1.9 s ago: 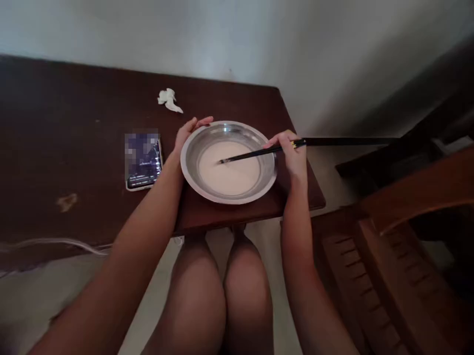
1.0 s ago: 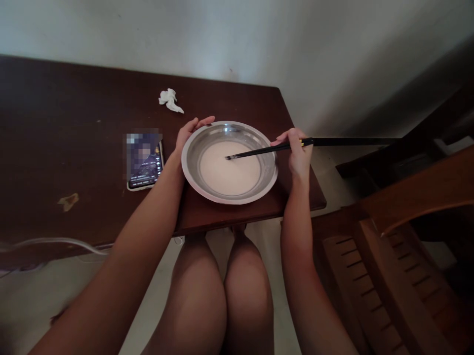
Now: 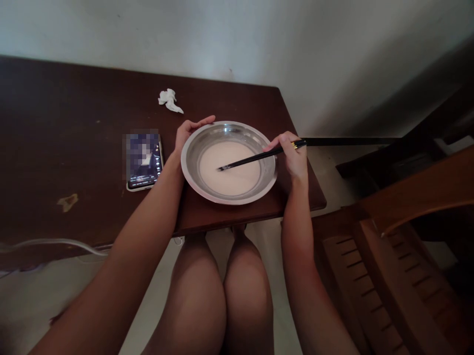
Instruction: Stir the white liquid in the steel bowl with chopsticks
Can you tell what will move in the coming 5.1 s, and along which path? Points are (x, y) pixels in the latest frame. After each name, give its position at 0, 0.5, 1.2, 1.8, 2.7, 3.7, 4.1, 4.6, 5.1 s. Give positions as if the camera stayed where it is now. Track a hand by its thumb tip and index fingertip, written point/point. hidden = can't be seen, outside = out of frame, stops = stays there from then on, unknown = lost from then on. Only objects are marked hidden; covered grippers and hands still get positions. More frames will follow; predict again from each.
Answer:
pair of black chopsticks: (262, 156) (267, 148) (263, 153) (271, 151) (264, 156) (273, 150) (273, 150) (268, 154) (261, 152)
right hand: (284, 134)/(273, 148) (289, 131)/(275, 144) (284, 134)/(272, 147) (292, 129)/(278, 143) (285, 133)/(274, 147) (295, 129)/(281, 143) (295, 129)/(281, 143) (289, 131)/(276, 145) (281, 134)/(271, 148)

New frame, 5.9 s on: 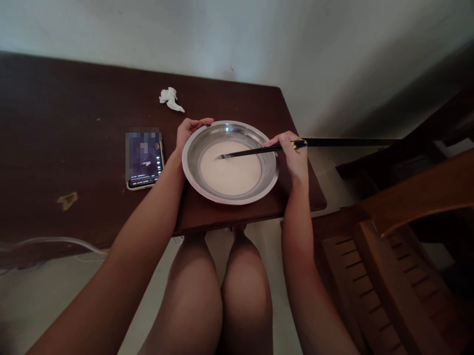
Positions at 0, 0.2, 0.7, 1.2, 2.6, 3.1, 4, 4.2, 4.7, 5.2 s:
pair of black chopsticks: (263, 150) (271, 153) (263, 154) (268, 147) (263, 153) (269, 147) (274, 152) (264, 150) (273, 149) (270, 155)
right hand: (283, 134)/(273, 147) (291, 131)/(278, 143) (283, 135)/(274, 145) (288, 131)/(277, 143) (285, 133)/(274, 145) (290, 130)/(278, 143) (294, 130)/(280, 142) (285, 134)/(275, 144) (295, 129)/(281, 142) (291, 131)/(278, 144)

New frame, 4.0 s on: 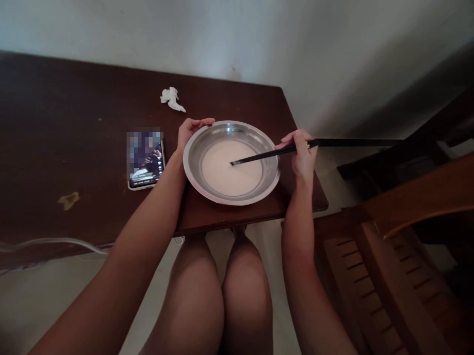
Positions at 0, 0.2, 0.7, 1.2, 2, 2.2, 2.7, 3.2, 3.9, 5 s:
pair of black chopsticks: (276, 153) (265, 150) (275, 149) (272, 155) (267, 156) (274, 149) (274, 153) (265, 154) stops
right hand: (297, 131)/(282, 142) (288, 134)/(277, 145) (297, 130)/(283, 142) (293, 131)/(280, 145) (289, 133)/(277, 145) (297, 130)/(283, 143) (295, 130)/(282, 143) (286, 135)/(275, 145) stops

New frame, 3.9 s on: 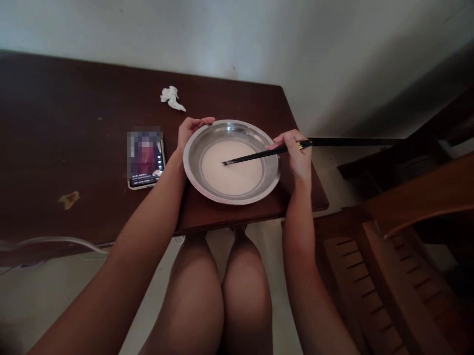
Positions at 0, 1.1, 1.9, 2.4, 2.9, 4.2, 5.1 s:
right hand: (289, 132)/(277, 141) (290, 132)/(278, 142) (286, 134)/(276, 144) (289, 132)/(278, 141) (298, 129)/(283, 141) (293, 132)/(281, 144) (291, 132)/(278, 144)

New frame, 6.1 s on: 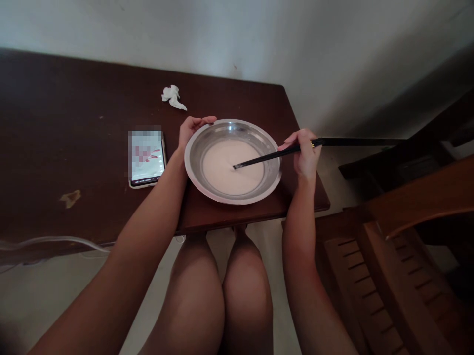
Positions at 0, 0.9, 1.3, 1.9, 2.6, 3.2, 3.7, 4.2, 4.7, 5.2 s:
pair of black chopsticks: (278, 154) (268, 153) (267, 152) (279, 150) (274, 149) (266, 154) (275, 150) (272, 156) (268, 152) (275, 148)
right hand: (303, 130)/(285, 143) (292, 133)/(279, 143) (290, 133)/(278, 144) (303, 127)/(286, 141) (298, 130)/(284, 141) (288, 133)/(278, 145) (299, 130)/(284, 142) (293, 131)/(281, 145) (290, 133)/(279, 143) (300, 129)/(284, 141)

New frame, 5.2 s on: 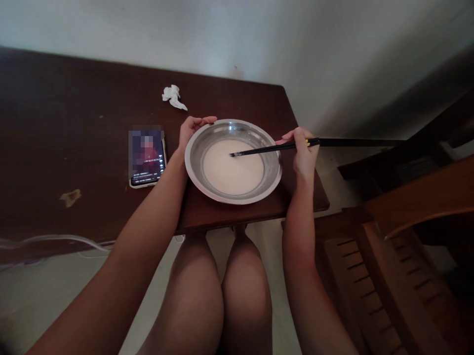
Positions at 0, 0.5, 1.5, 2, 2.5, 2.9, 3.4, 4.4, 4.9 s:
pair of black chopsticks: (275, 148) (275, 153) (274, 148) (277, 152) (267, 154) (267, 153) (272, 147) (271, 154) (268, 151)
right hand: (300, 129)/(285, 141) (298, 129)/(284, 143) (298, 130)/(283, 142) (299, 129)/(285, 143) (288, 134)/(278, 147) (289, 134)/(278, 145) (295, 130)/(282, 142) (295, 132)/(281, 145) (291, 132)/(279, 144)

